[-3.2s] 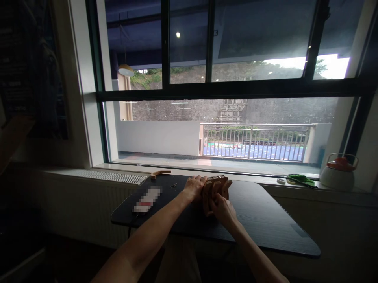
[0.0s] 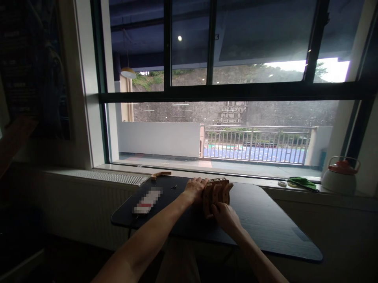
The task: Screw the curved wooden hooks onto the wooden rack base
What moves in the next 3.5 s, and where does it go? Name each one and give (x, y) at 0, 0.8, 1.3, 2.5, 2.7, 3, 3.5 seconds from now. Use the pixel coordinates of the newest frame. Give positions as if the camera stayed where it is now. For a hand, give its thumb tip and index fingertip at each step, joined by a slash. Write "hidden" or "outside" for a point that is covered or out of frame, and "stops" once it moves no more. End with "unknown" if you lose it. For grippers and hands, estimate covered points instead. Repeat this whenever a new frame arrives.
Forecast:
right hand: (214, 206)/(215, 209) (213, 205)/(214, 208) (211, 202)/(210, 209) (218, 201)/(217, 205) (217, 200)/(217, 203) (215, 208)/(215, 208) (217, 198)/(217, 202)

